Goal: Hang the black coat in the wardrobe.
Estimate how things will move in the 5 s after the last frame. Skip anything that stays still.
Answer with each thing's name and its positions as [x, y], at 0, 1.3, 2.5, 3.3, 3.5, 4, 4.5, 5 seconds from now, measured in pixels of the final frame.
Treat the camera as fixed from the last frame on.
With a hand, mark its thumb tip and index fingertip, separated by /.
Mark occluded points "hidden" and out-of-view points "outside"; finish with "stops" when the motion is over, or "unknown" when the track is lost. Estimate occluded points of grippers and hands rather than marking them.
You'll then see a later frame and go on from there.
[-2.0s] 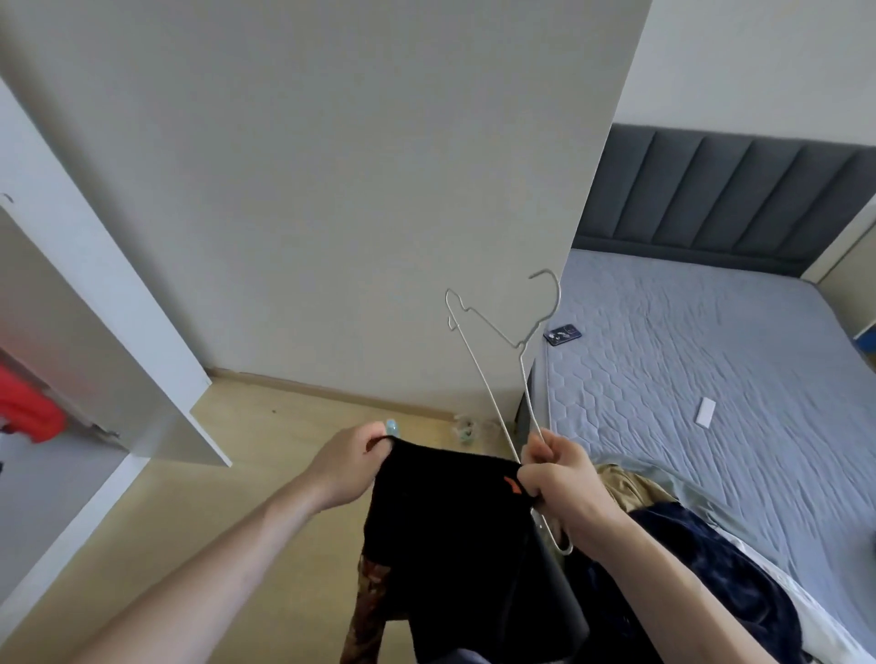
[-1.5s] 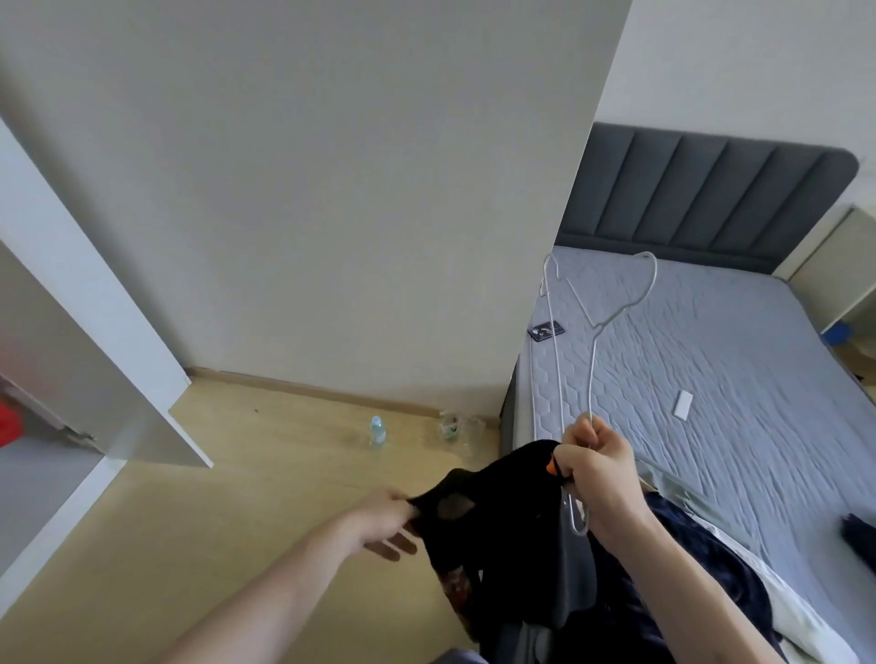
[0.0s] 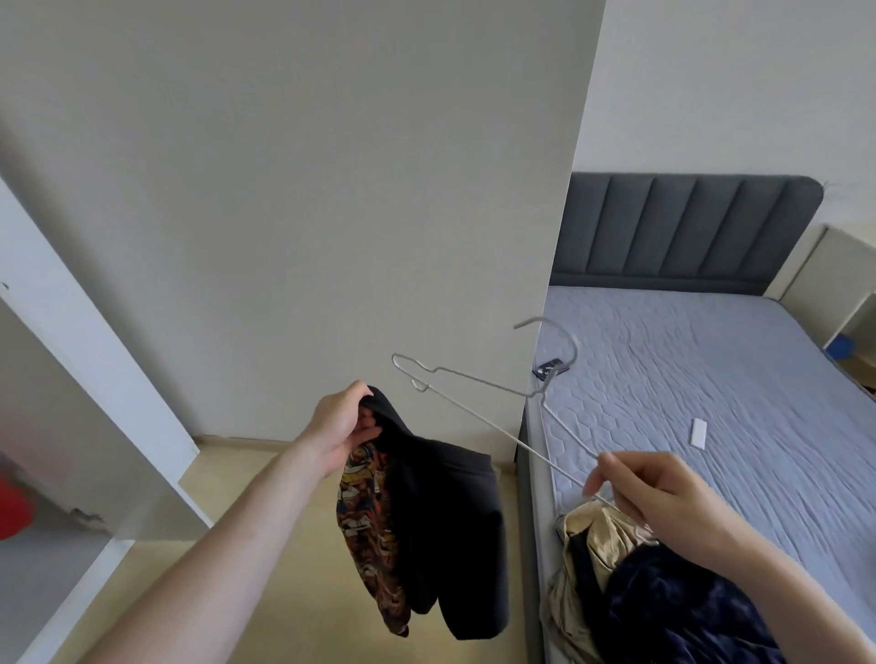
black coat with patterned sleeve: [427, 520] [399, 542] [434, 494] [483, 499] [477, 495] [449, 491] [444, 483] [495, 489]
white wire hanger: [523, 411] [526, 425] [497, 404] [538, 407] [545, 397] [539, 373] [519, 338] [479, 343]
left hand: [368, 396]/[375, 401] [360, 386]/[372, 397] [476, 362]/[476, 338] [510, 397]/[529, 357] [463, 342]/[486, 327] [458, 338]/[445, 340] [445, 307]/[439, 303] [408, 341]/[391, 357]
right hand: [605, 451]/[587, 493] [599, 449]/[594, 480] [537, 452]/[547, 502] [591, 451]/[621, 503] [600, 442]/[628, 497] [673, 463]/[655, 467] [537, 480]/[539, 474] [688, 432]/[673, 433]

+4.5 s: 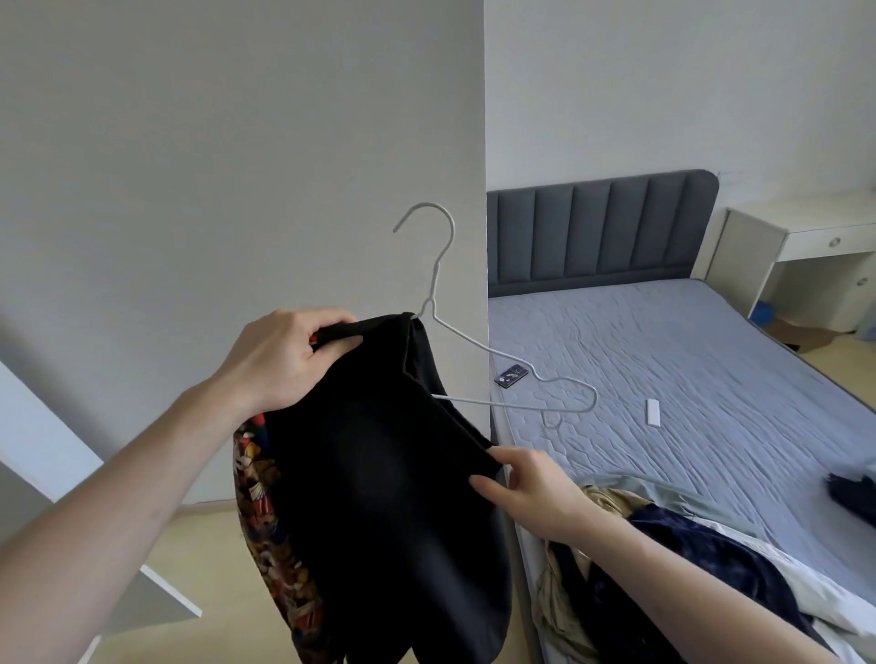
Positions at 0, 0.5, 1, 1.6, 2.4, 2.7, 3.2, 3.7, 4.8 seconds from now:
black coat with patterned sleeve: [383, 493] [427, 489] [449, 508] [490, 441] [462, 499] [433, 485] [343, 513] [84, 581] outside
white wire hanger: [431, 349] [398, 360] [456, 358] [465, 370] [425, 386] [382, 373] [281, 405] outside outside
left hand: [359, 332]/[356, 330] [329, 368]/[322, 385] [396, 387]/[372, 405] [401, 376]/[394, 410] [354, 385]/[339, 423] [312, 379]/[304, 421] [206, 435]/[204, 436] outside/[1, 586] outside
right hand: [472, 475]/[475, 470] [583, 407]/[573, 410] [494, 352]/[452, 339] [449, 499]/[411, 501] [497, 388]/[507, 417] [485, 399]/[507, 412] [392, 425]/[410, 436] [142, 501]/[153, 516] outside

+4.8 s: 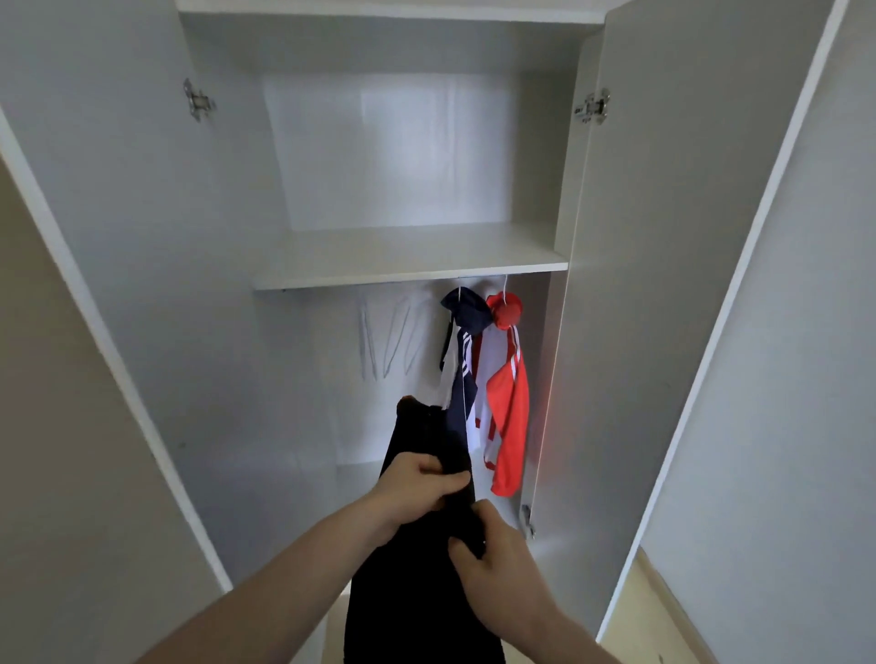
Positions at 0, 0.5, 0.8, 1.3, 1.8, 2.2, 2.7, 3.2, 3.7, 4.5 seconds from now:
black coat with patterned sleeve: [415, 561] [434, 460] [417, 436] [411, 408] [439, 399] [452, 390] [458, 393] [469, 398] [469, 373] [477, 376]
white wire hanger: [463, 431] [443, 322] [438, 303] [446, 292] [452, 284] [456, 278] [464, 285] [469, 290] hidden hidden
navy jacket with white stripes: [461, 356] [461, 356] [461, 356] [470, 385] [476, 378] [484, 371] [498, 370] [501, 372] [500, 365] [503, 358]
left hand: [468, 478]/[453, 494] [433, 389]/[436, 396] [431, 368]/[425, 380] [434, 353]/[426, 353] [445, 330]/[444, 339] [455, 323]/[457, 330] [464, 324]/[458, 326] [469, 336]/[464, 340] [467, 304]/[467, 310] [474, 314]/[469, 318]
right hand: [455, 540]/[450, 523] [475, 414]/[473, 407] [482, 372]/[475, 361] [467, 365]/[462, 350] [477, 359]/[471, 350] [495, 349]/[492, 353] [513, 345]/[512, 344] [518, 342]/[518, 341] [510, 344]/[511, 343] [503, 344]/[504, 342]

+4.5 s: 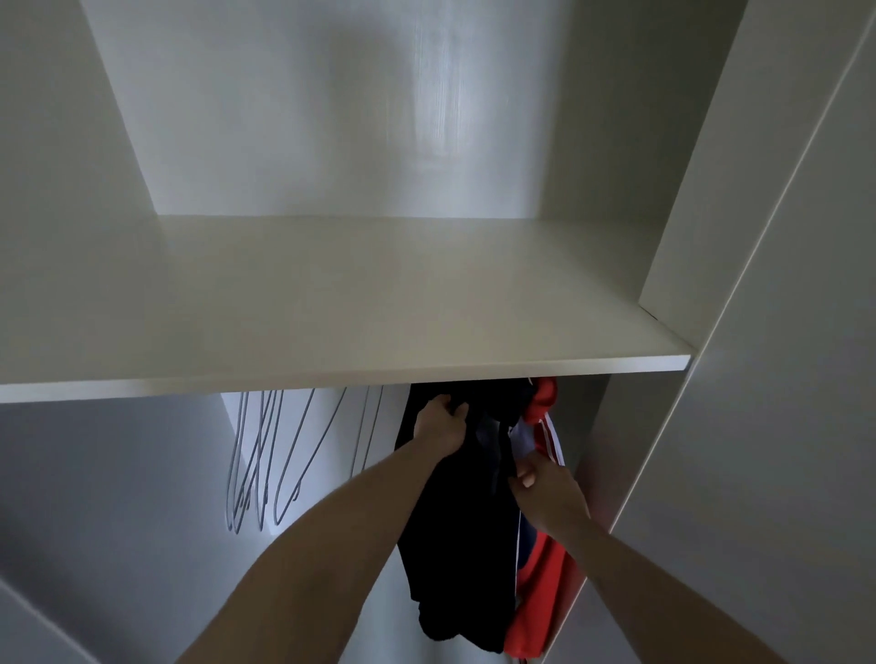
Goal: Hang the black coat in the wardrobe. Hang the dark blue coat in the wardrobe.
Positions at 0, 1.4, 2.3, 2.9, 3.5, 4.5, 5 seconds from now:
black coat with patterned sleeve: [458, 520] [412, 486] [412, 486] [412, 486] [412, 486] hidden hidden
white wire hanger: hidden [332, 447] [338, 517] outside hidden hidden hidden
left hand: [462, 403]/[453, 404] [181, 534]/[196, 522] [209, 581]/[220, 563] outside unknown
right hand: [513, 478]/[516, 480] [328, 484]/[316, 487] [388, 589]/[360, 599] outside unknown

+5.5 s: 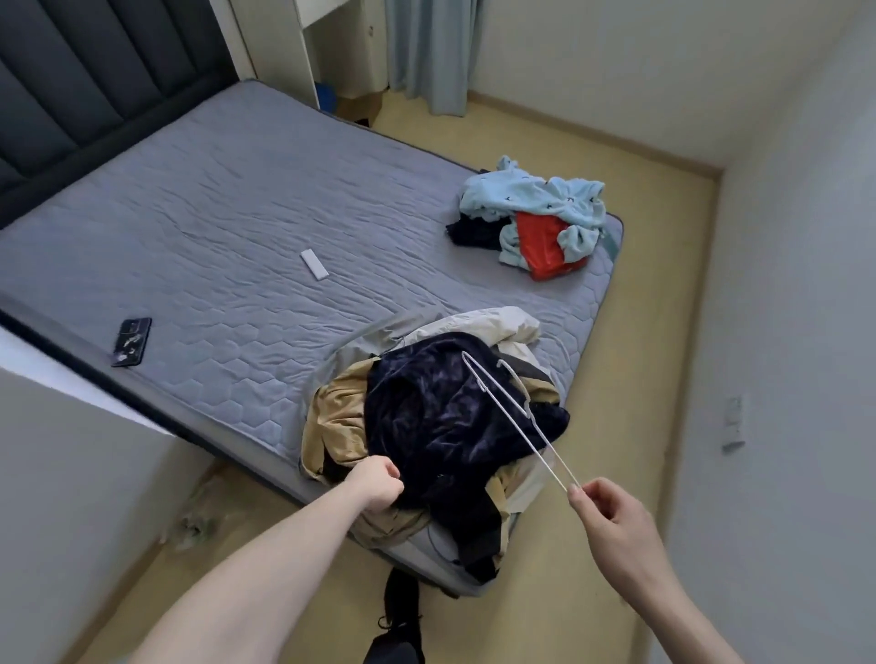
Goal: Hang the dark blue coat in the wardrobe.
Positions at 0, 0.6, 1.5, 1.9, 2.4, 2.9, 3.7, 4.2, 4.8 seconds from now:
dark blue velvet coat: [445, 411] [448, 415] [472, 433] [468, 464] [452, 549] [428, 638] [422, 632] outside outside
white wire hanger: [524, 422] [500, 388] [510, 365] [454, 411] [351, 529] outside outside outside outside
left hand: [401, 485]/[401, 479] [443, 428]/[438, 419] [503, 439]/[484, 411] [494, 532]/[461, 475] outside outside outside outside outside
right hand: [571, 488]/[582, 521] [519, 431]/[524, 441] [530, 411]/[544, 398] [513, 490]/[516, 452] [497, 612]/[490, 571] outside outside outside/[491, 659] outside

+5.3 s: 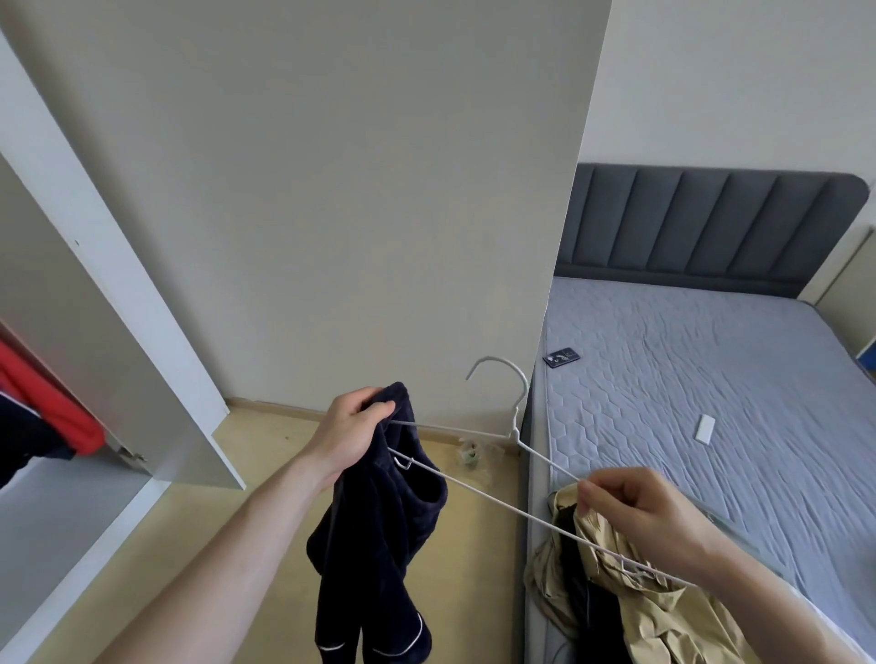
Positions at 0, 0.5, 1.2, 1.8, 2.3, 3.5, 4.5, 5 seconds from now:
dark blue velvet coat: [376, 527] [430, 522] [436, 495] [398, 491] [426, 483] [495, 477] [418, 431] [131, 465]
white wire hanger: [506, 468] [486, 452] [523, 427] [495, 372] [469, 381] [513, 376] [361, 347] [52, 372]
left hand: [390, 403]/[396, 414] [465, 415]/[484, 409] [460, 373]/[453, 379] [423, 333]/[400, 353] [396, 349]/[376, 373] [454, 386]/[446, 410] [329, 355]/[324, 390] [9, 421]/outside
right hand: [579, 484]/[585, 517] [556, 470]/[584, 504] [595, 498]/[596, 496] [499, 559]/[493, 514] [586, 511]/[592, 505] [585, 511]/[569, 504] [475, 350]/[478, 365] [220, 388]/[221, 404]

